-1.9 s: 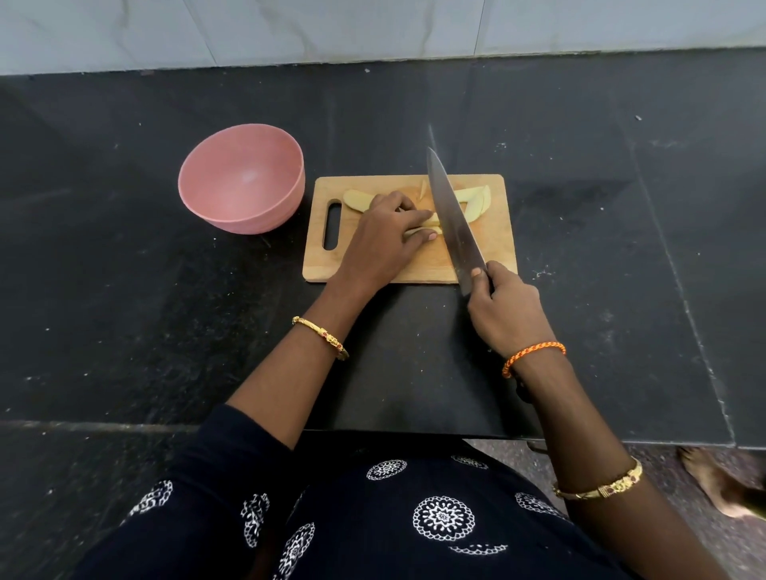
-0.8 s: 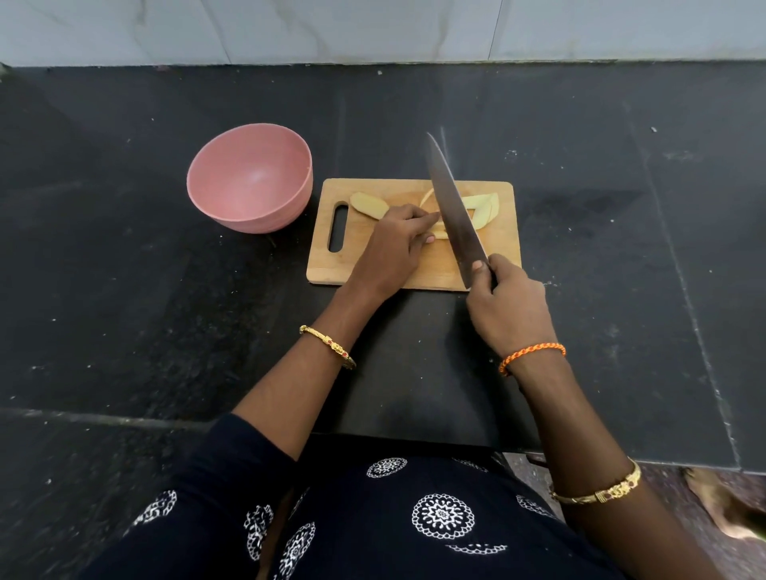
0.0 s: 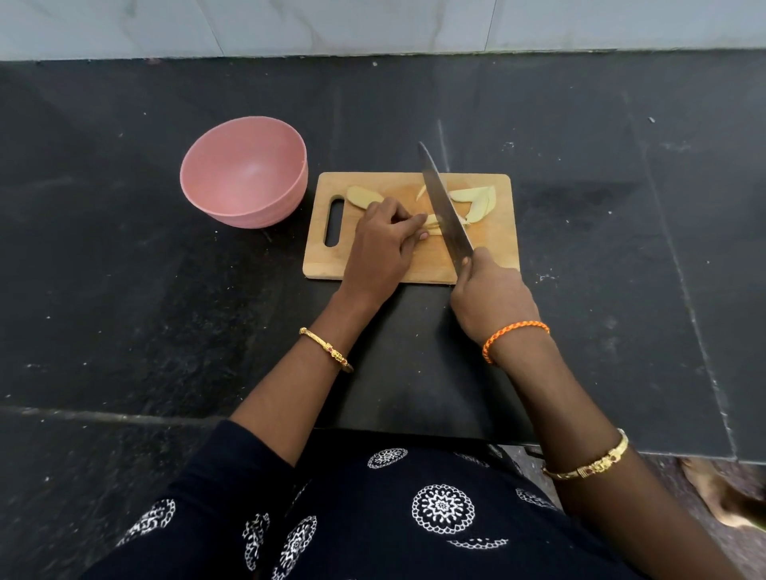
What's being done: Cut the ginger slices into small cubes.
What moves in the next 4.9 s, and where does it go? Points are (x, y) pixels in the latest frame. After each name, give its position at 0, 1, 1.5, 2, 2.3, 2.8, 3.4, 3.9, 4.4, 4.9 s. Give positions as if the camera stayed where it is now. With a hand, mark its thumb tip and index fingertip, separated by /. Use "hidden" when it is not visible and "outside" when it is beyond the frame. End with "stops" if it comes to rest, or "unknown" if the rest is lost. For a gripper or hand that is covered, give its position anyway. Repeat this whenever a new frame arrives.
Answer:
large kitchen knife: (451, 225) (443, 228) (457, 269) (427, 216) (425, 210) (442, 255) (426, 227) (433, 255) (418, 232) (417, 232)
bundle of ginger strips: (431, 224) (424, 223) (422, 224) (418, 228) (420, 223) (420, 225) (415, 228) (413, 228) (407, 230) (408, 230)
left hand: (422, 227)/(423, 212) (418, 227)/(418, 214) (418, 227)/(416, 216) (414, 229)/(412, 216) (415, 228)/(412, 216) (412, 226)/(413, 215) (404, 226)/(407, 215) (406, 228)/(408, 215) (401, 229)/(400, 219) (403, 229)/(402, 219)
right hand: (465, 256)/(468, 269) (459, 262)/(464, 273) (473, 302)/(476, 323) (444, 248)/(444, 266) (442, 252)/(442, 258) (459, 294)/(464, 303) (443, 258)/(446, 271) (449, 292)/(453, 307) (437, 270)/(442, 288) (433, 269)/(438, 278)

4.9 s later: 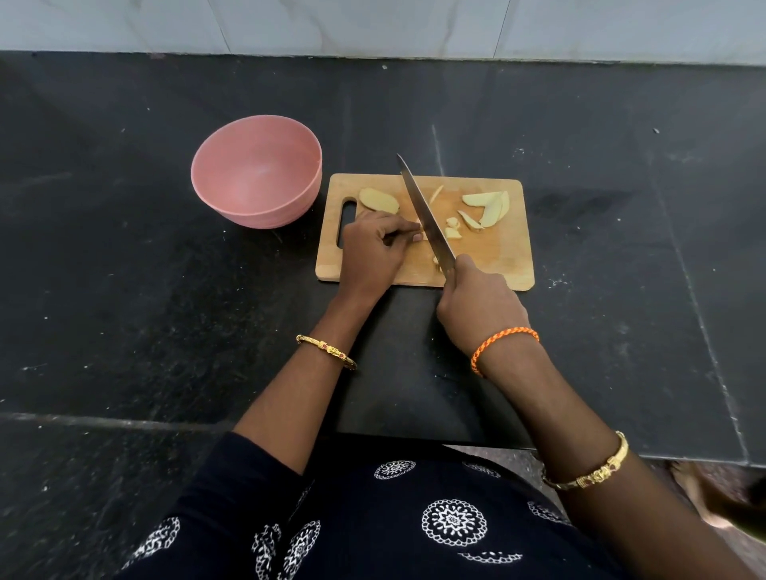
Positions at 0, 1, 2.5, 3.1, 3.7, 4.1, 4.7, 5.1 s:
large kitchen knife: (436, 234) (493, 235) (542, 224) (545, 211) (545, 212) (533, 213) (545, 206) (534, 213)
stack of pale ginger slices: (493, 207) (493, 207) (501, 201) (502, 199) (506, 194) (507, 194) (501, 196) (495, 204)
left hand: (418, 232)/(417, 222) (465, 295)/(460, 265) (516, 216)/(490, 183) (504, 204)/(497, 186) (510, 205)/(495, 176) (493, 204)/(494, 191) (493, 203)/(492, 184) (488, 209)/(488, 190)
right hand: (451, 273)/(456, 281) (507, 270)/(507, 299) (552, 255)/(540, 275) (548, 244)/(547, 274) (553, 244)/(547, 269) (549, 242)/(540, 258) (556, 238)/(546, 259) (543, 245)/(536, 270)

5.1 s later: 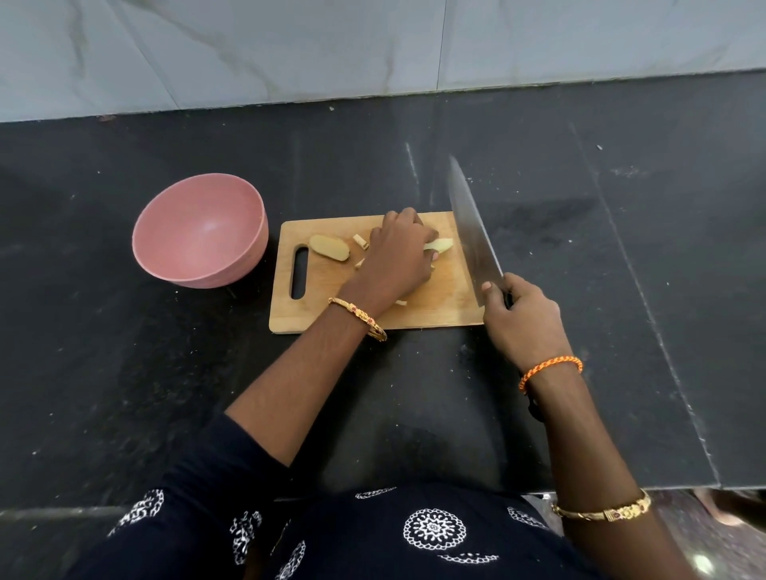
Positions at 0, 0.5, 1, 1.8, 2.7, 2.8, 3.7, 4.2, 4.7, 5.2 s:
large kitchen knife: (479, 249) (470, 247) (473, 254) (502, 237) (437, 267) (434, 268) (463, 257) (452, 245) (435, 245) (454, 277)
stack of pale ginger slices: (438, 245) (424, 240) (423, 241) (423, 242) (423, 242) (423, 242) (423, 242) (420, 244) stops
left hand: (438, 246)/(438, 225) (429, 237)/(427, 216) (426, 235)/(421, 216) (447, 196)/(459, 202) (428, 233)/(380, 200) (415, 227)/(355, 181) (375, 233)/(375, 214) (426, 242)/(423, 226) (419, 240)/(416, 227) (410, 243)/(408, 220)
right hand: (491, 281)/(489, 305) (496, 279)/(494, 292) (493, 293)/(498, 309) (508, 279)/(513, 303) (460, 314)/(479, 306) (460, 319)/(478, 307) (473, 308)/(480, 311) (473, 275)/(466, 285) (454, 286)/(456, 284) (472, 312)/(474, 328)

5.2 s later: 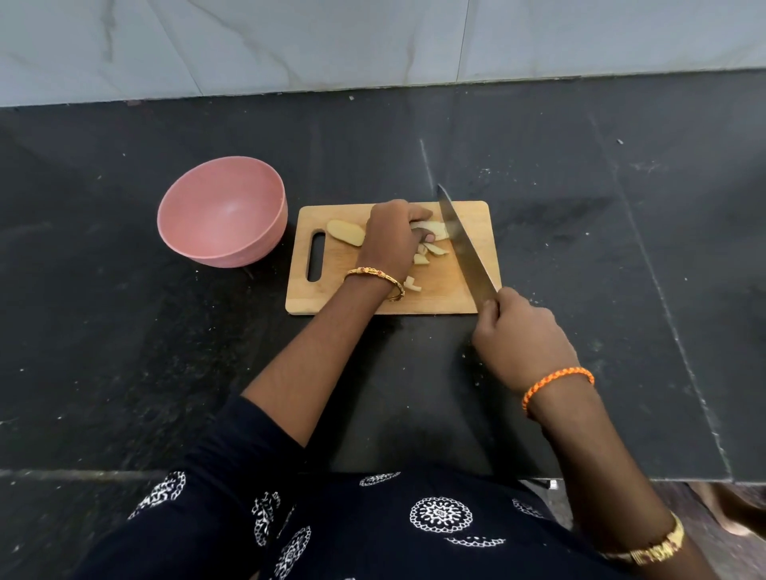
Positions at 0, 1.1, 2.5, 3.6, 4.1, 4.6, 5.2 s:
large kitchen knife: (470, 263) (473, 266) (449, 247) (444, 269) (466, 257) (465, 266) (469, 274)
left hand: (426, 230)/(424, 208) (431, 231)/(428, 219) (409, 229)/(410, 197) (416, 228)/(407, 200) (447, 262)/(446, 252) (447, 251)/(444, 249) (438, 250)/(438, 249)
right hand: (486, 298)/(488, 314) (490, 308)/(490, 331) (467, 280)/(467, 300) (463, 308)/(466, 313) (484, 292)/(479, 309) (482, 310)/(486, 323) (487, 316)/(488, 331)

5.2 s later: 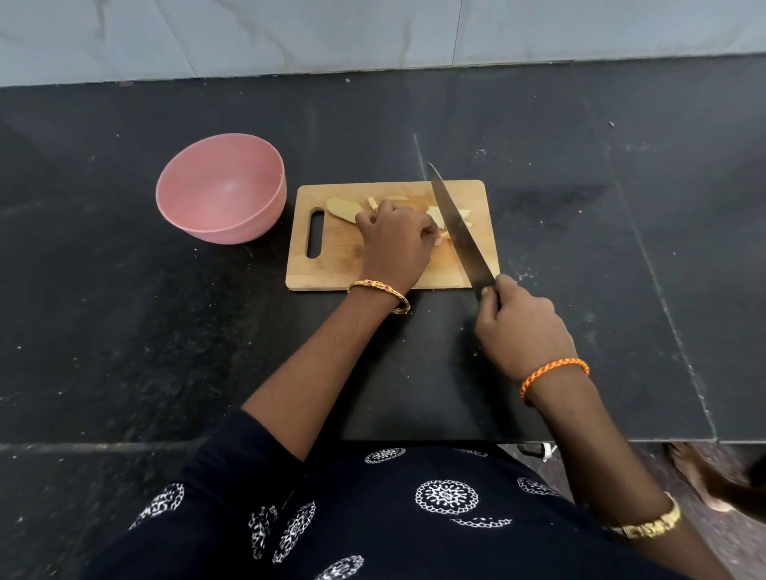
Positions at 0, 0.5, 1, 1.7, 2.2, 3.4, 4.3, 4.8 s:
large kitchen knife: (467, 246) (463, 258) (465, 233) (431, 235) (441, 242) (463, 241) (496, 243) (472, 229)
stack of pale ginger slices: (438, 216) (438, 216) (438, 216) (438, 216) (438, 216) (438, 216) (451, 207) (428, 187)
left hand: (436, 226)/(436, 225) (433, 223)/(434, 224) (391, 189)/(395, 183) (387, 181)/(387, 194) (381, 188)/(385, 186) (391, 182)/(398, 176) (441, 210)/(451, 199) (420, 200)/(424, 195)
right hand: (485, 286)/(485, 302) (477, 295)/(479, 306) (487, 263)/(483, 286) (450, 275)/(449, 275) (464, 267)/(463, 287) (490, 277)/(485, 294) (510, 278)/(507, 308) (490, 263)/(485, 287)

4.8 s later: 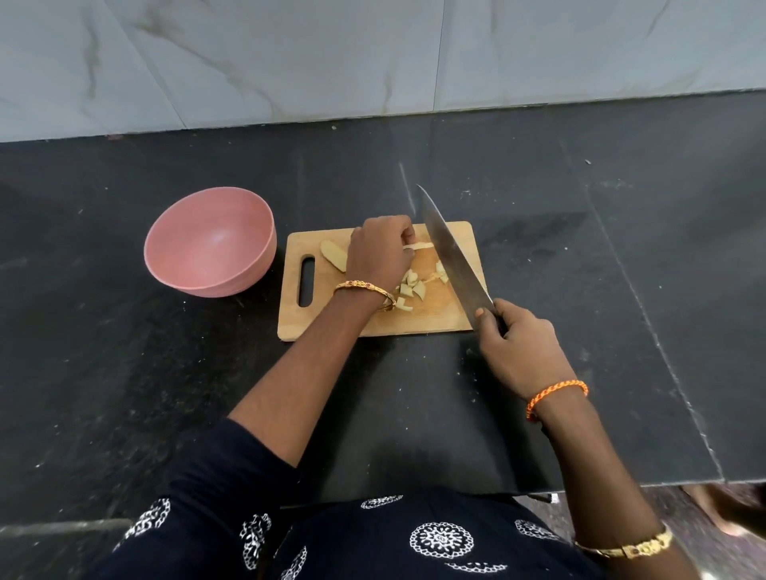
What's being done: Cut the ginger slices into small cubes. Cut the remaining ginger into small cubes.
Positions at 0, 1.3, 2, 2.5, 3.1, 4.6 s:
large kitchen knife: (462, 274) (436, 267) (450, 291) (490, 284) (462, 292) (437, 331)
oval ginger slice: (335, 255) (335, 255) (335, 255) (339, 254) (343, 253) (294, 285)
stack of pale ginger slices: (418, 246) (396, 239) (383, 237) hidden hidden hidden
left hand: (410, 244)/(414, 239) (394, 241)/(394, 221) (394, 237)/(377, 216) (394, 243)/(392, 235) (356, 256)/(349, 233) (292, 287)/(295, 267)
right hand: (482, 308)/(479, 331) (457, 293)/(454, 311) (476, 323)/(472, 327) (518, 315)/(510, 334) (491, 323)/(495, 343) (461, 362)/(477, 413)

